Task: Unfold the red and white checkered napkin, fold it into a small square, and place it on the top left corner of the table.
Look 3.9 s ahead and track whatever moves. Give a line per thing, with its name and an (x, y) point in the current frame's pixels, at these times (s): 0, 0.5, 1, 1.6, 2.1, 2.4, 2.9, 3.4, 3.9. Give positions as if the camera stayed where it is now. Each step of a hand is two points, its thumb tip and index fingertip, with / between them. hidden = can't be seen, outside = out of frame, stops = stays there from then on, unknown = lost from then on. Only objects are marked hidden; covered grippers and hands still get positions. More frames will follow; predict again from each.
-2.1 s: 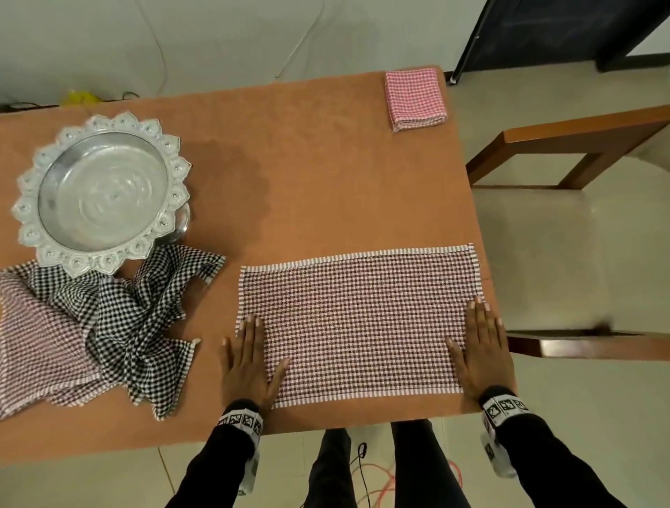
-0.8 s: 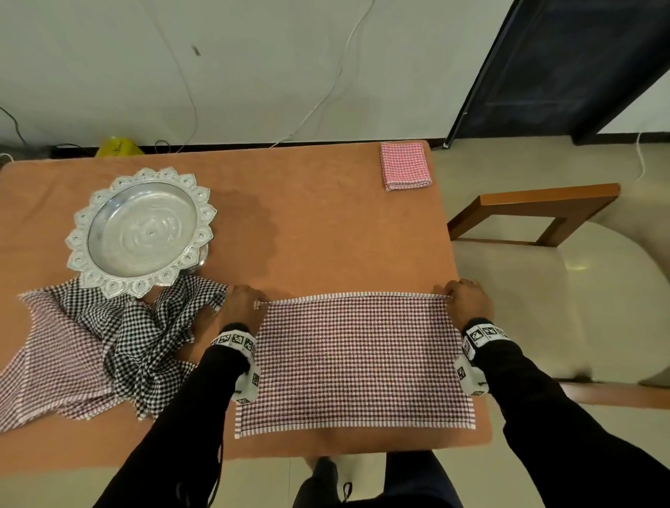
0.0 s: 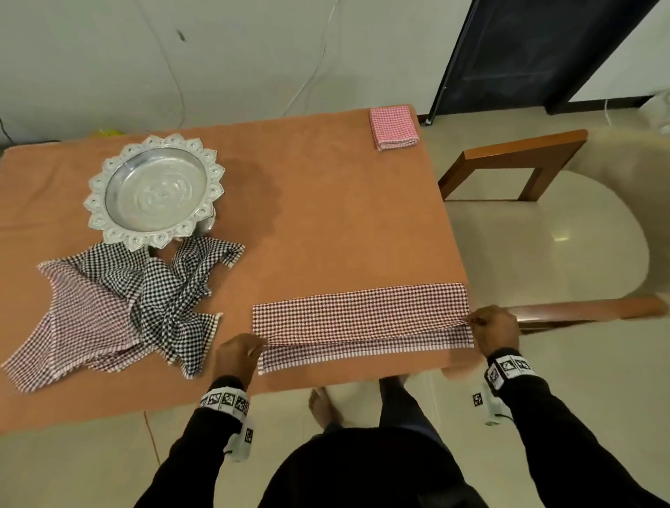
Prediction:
left hand: (262, 352)/(263, 346) (263, 389)/(266, 379) (262, 389)/(263, 382) (268, 385)/(272, 369) (333, 327)/(326, 301) (335, 330)/(324, 303) (292, 340)/(269, 313) (296, 340)/(280, 316) (353, 345)/(347, 316)
right hand: (474, 327)/(472, 324) (473, 341)/(473, 341) (474, 347)/(473, 344) (451, 342)/(451, 326) (341, 324)/(347, 298) (342, 326)/(348, 298) (437, 315)/(451, 288) (435, 314)/(451, 286) (455, 303)/(452, 286)

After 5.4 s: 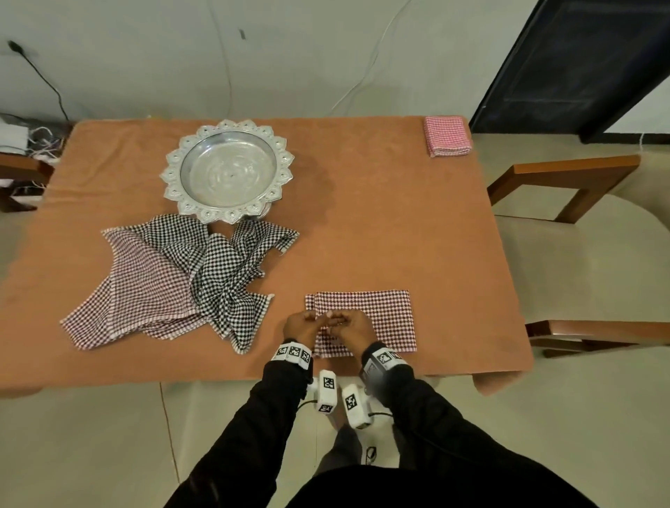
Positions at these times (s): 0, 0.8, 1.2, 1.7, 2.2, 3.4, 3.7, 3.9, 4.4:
red and white checkered napkin: (363, 320) (358, 323) (390, 316) (413, 315) (413, 315) (413, 311) (412, 313) (413, 313) (391, 312)
left hand: (329, 313)/(322, 324) (314, 324)/(305, 327) (351, 321)/(343, 321) (394, 311)/(388, 288) (385, 318)/(375, 290) (399, 336)/(395, 301) (391, 337)/(389, 310) (393, 338)/(389, 311) (389, 319)/(386, 319)
right hand: (332, 333)/(327, 321) (413, 329)/(416, 324) (439, 323)/(442, 318) (432, 313)/(425, 293) (389, 315)/(390, 289) (454, 318)/(461, 300) (456, 313)/(466, 306) (454, 313)/(455, 303) (403, 316)/(404, 295)

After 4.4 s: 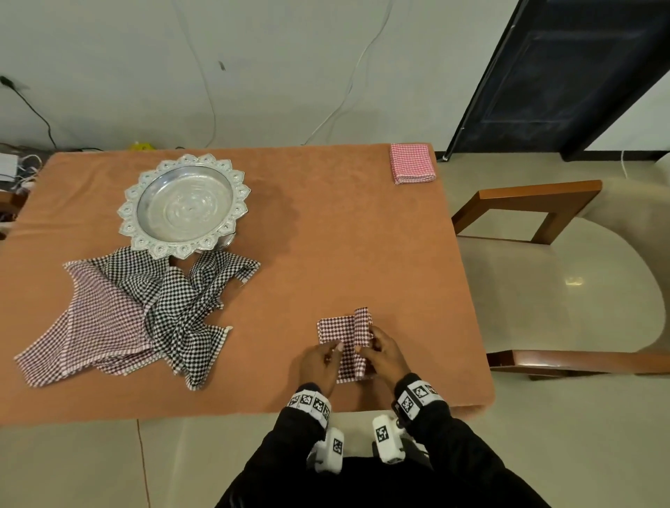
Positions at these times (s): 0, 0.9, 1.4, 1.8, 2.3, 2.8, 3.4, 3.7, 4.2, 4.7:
red and white checkered napkin: (347, 345) (344, 348) (340, 344) (340, 344) (340, 344) (346, 348) (342, 361) (322, 329) hidden hidden
left hand: (343, 352)/(342, 352) (327, 369)/(321, 365) (342, 356)/(327, 322) (337, 356)/(324, 328) (338, 351)/(325, 322) (333, 374)/(318, 368) (335, 376)/(330, 378) (295, 338)/(295, 359) unknown
right hand: (358, 349)/(360, 327) (356, 366)/(354, 343) (344, 343)/(343, 315) (341, 349)/(353, 318) (351, 343)/(364, 314) (366, 370)/(371, 348) (356, 365)/(355, 359) (336, 346)/(334, 323) unknown

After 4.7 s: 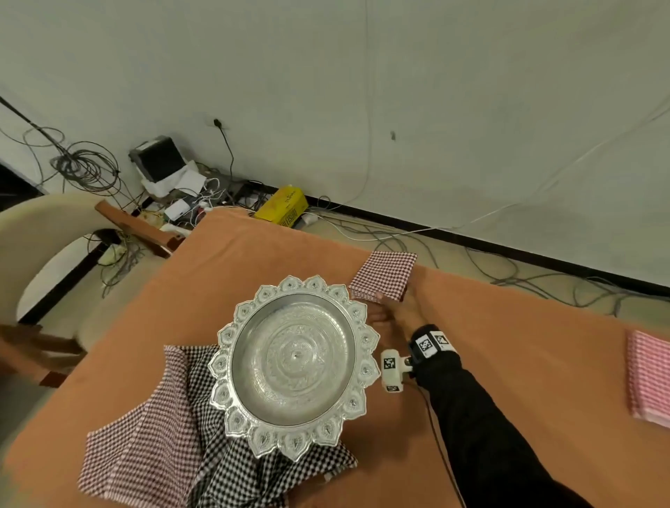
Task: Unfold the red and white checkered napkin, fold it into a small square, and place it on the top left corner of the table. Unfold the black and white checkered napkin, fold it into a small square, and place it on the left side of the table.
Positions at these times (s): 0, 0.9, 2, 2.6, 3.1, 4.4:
black and white checkered napkin: (288, 477) (288, 477) (288, 477) (270, 480) outside outside
black and white checkered napkin: hidden hidden hidden hidden outside (244, 474)

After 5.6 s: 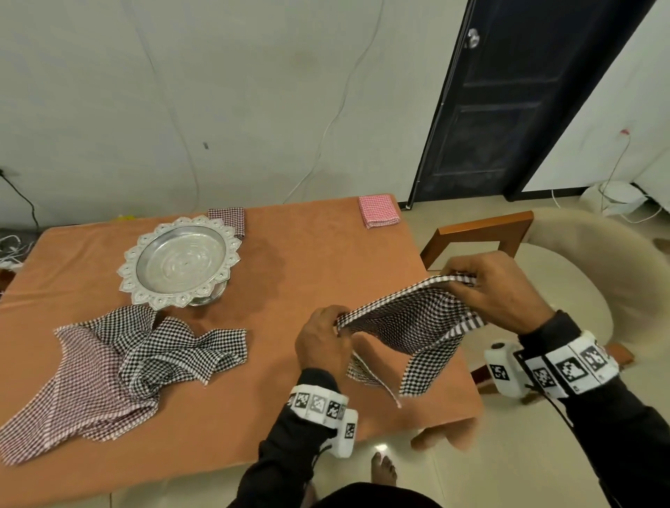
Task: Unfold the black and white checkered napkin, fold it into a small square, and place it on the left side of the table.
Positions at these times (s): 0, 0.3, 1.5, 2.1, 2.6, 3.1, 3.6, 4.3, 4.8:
black and white checkered napkin: (414, 327) (433, 336) (355, 358) (361, 362) stops
left hand: (342, 330)/(350, 312) (283, 369)/(292, 357) (281, 430)/(264, 431) (282, 437)/(270, 445) (282, 415)/(266, 416) (333, 343)/(319, 320) (306, 340)/(276, 327) (350, 401)/(333, 374) (297, 413)/(274, 387)
right hand: (439, 281)/(438, 285) (502, 314)/(489, 314) (451, 381)/(456, 381) (465, 398)/(471, 395) (466, 385)/(470, 385) (332, 331)/(341, 312) (416, 318)/(430, 302) (343, 397)/(345, 368) (440, 378)/(453, 354)

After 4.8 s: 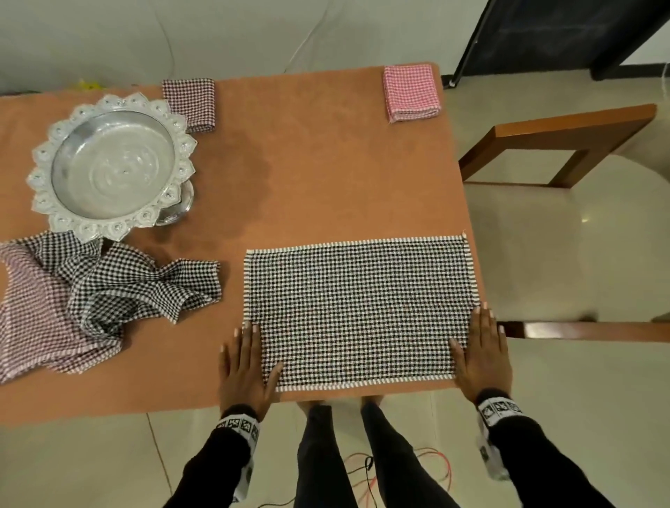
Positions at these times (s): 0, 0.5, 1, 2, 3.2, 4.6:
black and white checkered napkin: (361, 312) (361, 312) (361, 312) (358, 321) (365, 329) (364, 330)
left hand: (278, 364)/(252, 332) (283, 362)/(260, 332) (262, 262)/(265, 241) (246, 264)/(251, 265) (261, 372)/(260, 367) (331, 327)/(330, 295)
right hand: (455, 339)/(478, 311) (453, 335)/(475, 308) (447, 257)/(447, 236) (451, 241)/(453, 237) (483, 355)/(492, 349) (335, 328)/(342, 298)

